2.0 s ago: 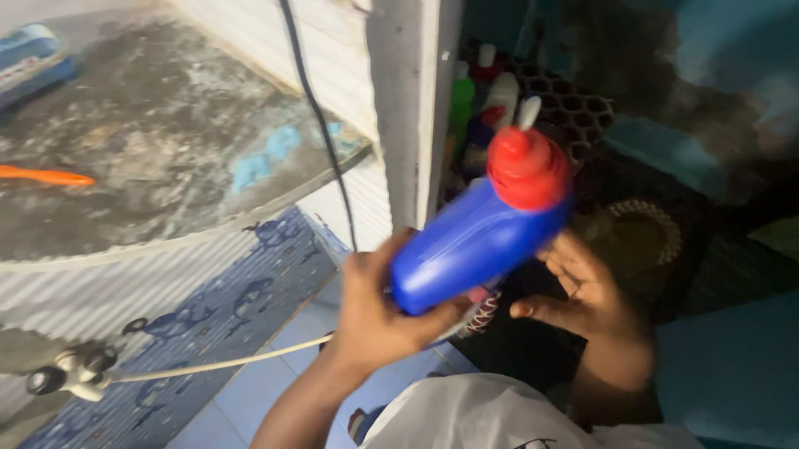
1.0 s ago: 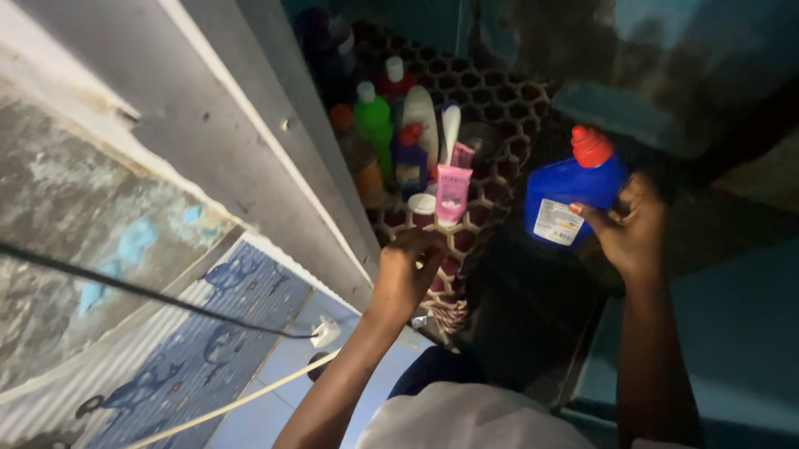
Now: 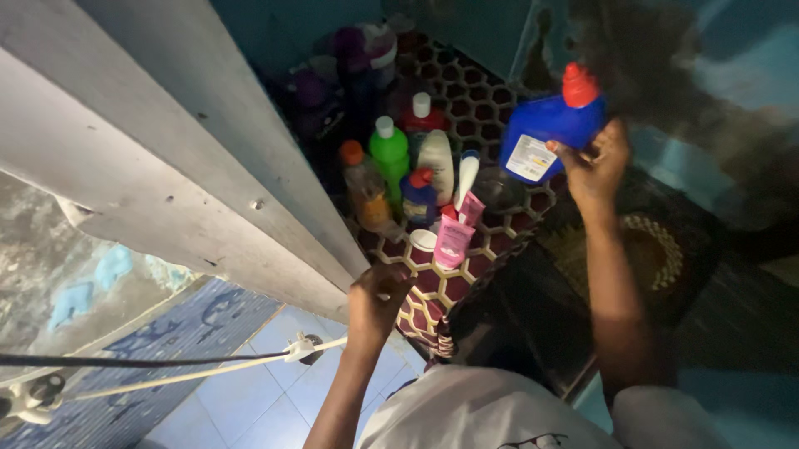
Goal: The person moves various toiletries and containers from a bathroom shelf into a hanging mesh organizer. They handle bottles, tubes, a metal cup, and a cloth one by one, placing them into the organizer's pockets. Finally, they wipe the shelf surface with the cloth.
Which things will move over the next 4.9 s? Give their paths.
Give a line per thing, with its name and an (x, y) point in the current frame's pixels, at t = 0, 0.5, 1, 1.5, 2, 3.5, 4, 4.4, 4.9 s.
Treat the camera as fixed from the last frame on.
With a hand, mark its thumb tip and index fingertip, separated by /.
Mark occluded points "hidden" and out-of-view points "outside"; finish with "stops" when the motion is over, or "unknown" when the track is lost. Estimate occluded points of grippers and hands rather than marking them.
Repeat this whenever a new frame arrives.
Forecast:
blue bottle with red cap: (553, 131) (493, 85) (457, 88) (455, 89) (470, 92) hidden hidden hidden hidden
left hand: (409, 283)/(402, 275) (415, 250)/(413, 241) (437, 250)/(432, 245) (436, 271)/(433, 262) (414, 336)/(405, 334) (279, 440)/(273, 416) outside outside outside
right hand: (549, 141)/(582, 114) (491, 94)/(508, 73) (456, 102)/(465, 75) (468, 116)/(459, 100) (423, 101)/(411, 81) (241, 356)/(223, 332) outside outside outside

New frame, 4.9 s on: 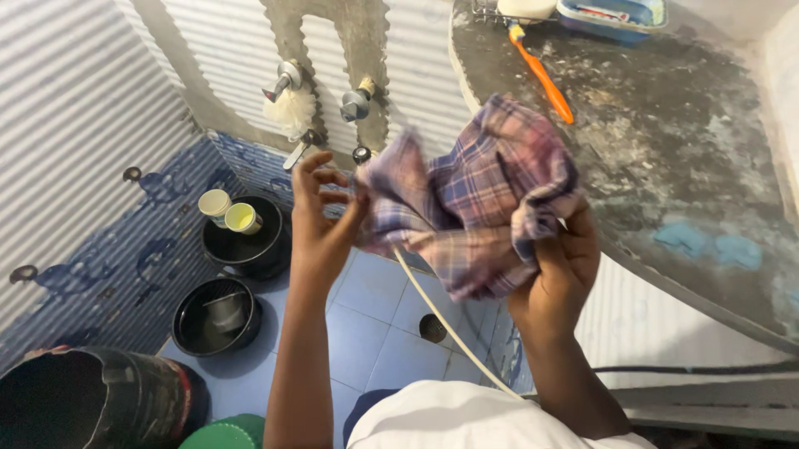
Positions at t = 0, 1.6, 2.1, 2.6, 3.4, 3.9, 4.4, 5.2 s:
pink and purple plaid cloth: (474, 200) (653, 144) (605, 142) stops
wire soap dish with white soap: hidden outside outside (520, 0) outside outside outside (355, 49)
blue plastic soap tray with sachets: (611, 15) (611, 15) (611, 15) (611, 15) (611, 15) (611, 15) (612, 22) outside
right hand: (537, 225)/(546, 215) (756, 164)/(727, 114) (627, 45)/(626, 23) (564, 27)/(561, 23) outside outside (624, 45)/(621, 41) (570, 19)/(568, 23)

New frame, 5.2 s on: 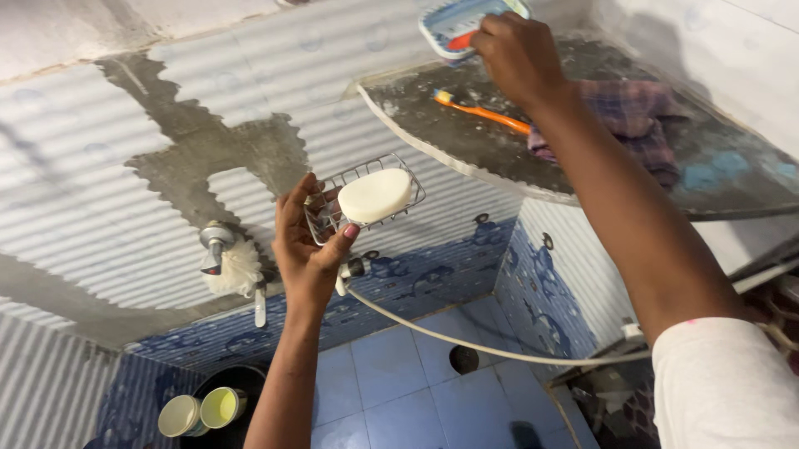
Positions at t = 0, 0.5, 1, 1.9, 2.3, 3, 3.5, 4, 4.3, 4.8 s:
wire soap dish with white soap: (366, 200) (477, 222) outside outside outside outside outside outside outside outside
blue plastic soap tray with sachets: (468, 25) (612, 107) outside outside outside outside outside outside outside outside
left hand: (358, 224)/(313, 177) (435, 256)/(380, 193) (705, 371)/(579, 260) outside outside outside outside outside outside outside
right hand: (483, 47)/(482, 50) (605, 131)/(600, 135) outside outside outside outside outside outside outside outside

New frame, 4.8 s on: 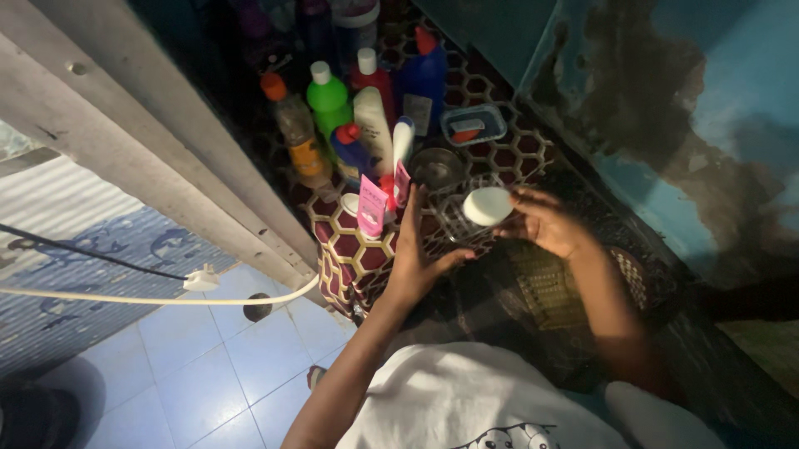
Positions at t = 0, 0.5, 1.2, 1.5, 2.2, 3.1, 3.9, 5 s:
wire soap dish with white soap: (479, 210) (511, 159) (490, 146) (491, 149) (339, 226) hidden hidden hidden
left hand: (471, 256)/(412, 185) (441, 237)/(392, 184) (404, 228)/(352, 187) (392, 236)/(345, 196) (106, 340)/(79, 337) outside outside outside
right hand: (509, 201)/(497, 192) (538, 159)/(529, 151) (508, 135)/(505, 136) (508, 144)/(511, 142) (236, 287)/(218, 261) outside outside outside

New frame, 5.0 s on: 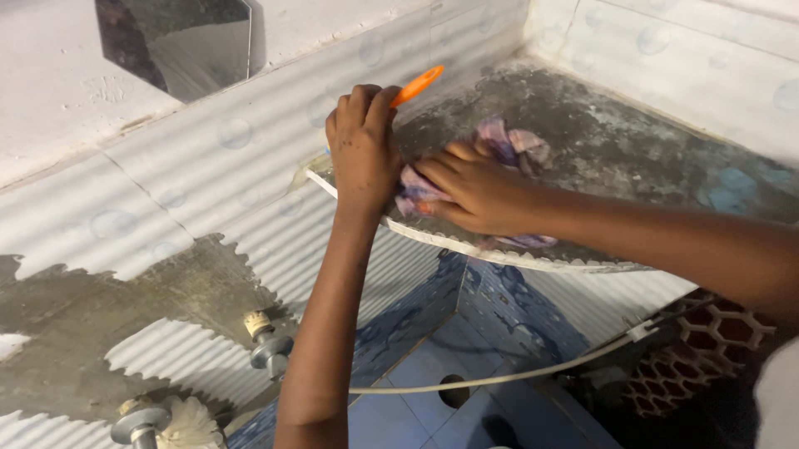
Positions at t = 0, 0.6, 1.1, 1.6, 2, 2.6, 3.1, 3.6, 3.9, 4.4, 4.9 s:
pink and purple plaid cloth: (481, 175) (494, 115) (579, 156) (469, 170) (495, 93) (634, 138) (519, 210) (636, 241) (520, 227) (798, 212) (533, 213)
orange toothbrush: (395, 100) (406, 105) (412, 115) (413, 104) (398, 133) (401, 124) (423, 117) (419, 114) (423, 111) (424, 123) (424, 123)
left hand: (389, 123)/(397, 91) (400, 122)/(409, 93) (414, 125)/(426, 106) (410, 114)/(417, 93) (400, 136)/(410, 124) (410, 129)/(415, 117) (428, 120)/(437, 107) (427, 115)/(434, 104) (424, 103)/(429, 91) (400, 103)/(404, 96) (414, 97)/(415, 93)
right hand: (435, 209)/(423, 168) (431, 120)/(433, 110) (545, 169)/(541, 147) (432, 195)/(425, 175) (469, 103)/(459, 78) (584, 134)/(601, 97) (480, 238)/(464, 206) (585, 235)/(630, 198) (474, 231)/(472, 203) outside (474, 227)/(481, 183)

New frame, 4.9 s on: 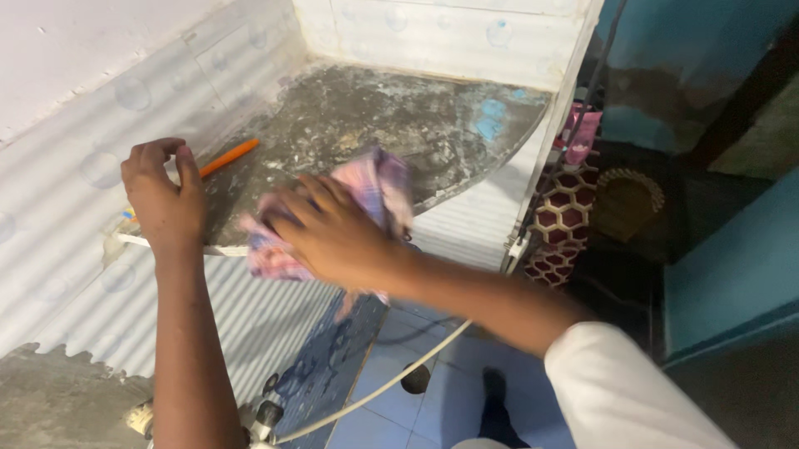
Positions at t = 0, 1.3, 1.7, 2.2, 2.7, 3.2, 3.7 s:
pink and purple plaid cloth: (337, 218) (384, 131) (384, 131) (384, 131) (384, 131) (384, 131) (367, 115)
orange toothbrush: (202, 171) (202, 171) (202, 171) (202, 171) (198, 177) (349, 121) (592, 150)
left hand: (182, 156)/(182, 151) (183, 161)/(181, 159) (184, 162)/(185, 157) (216, 162)/(202, 155) (198, 171)/(191, 162) (333, 164)/(343, 138) (441, 131)/(450, 119)
right hand: (294, 252)/(277, 211) (488, 141)/(485, 125) (496, 134)/(487, 133) (490, 154)/(485, 132) (493, 154)/(486, 134) (441, 112)/(434, 114) (544, 153)/(527, 143)

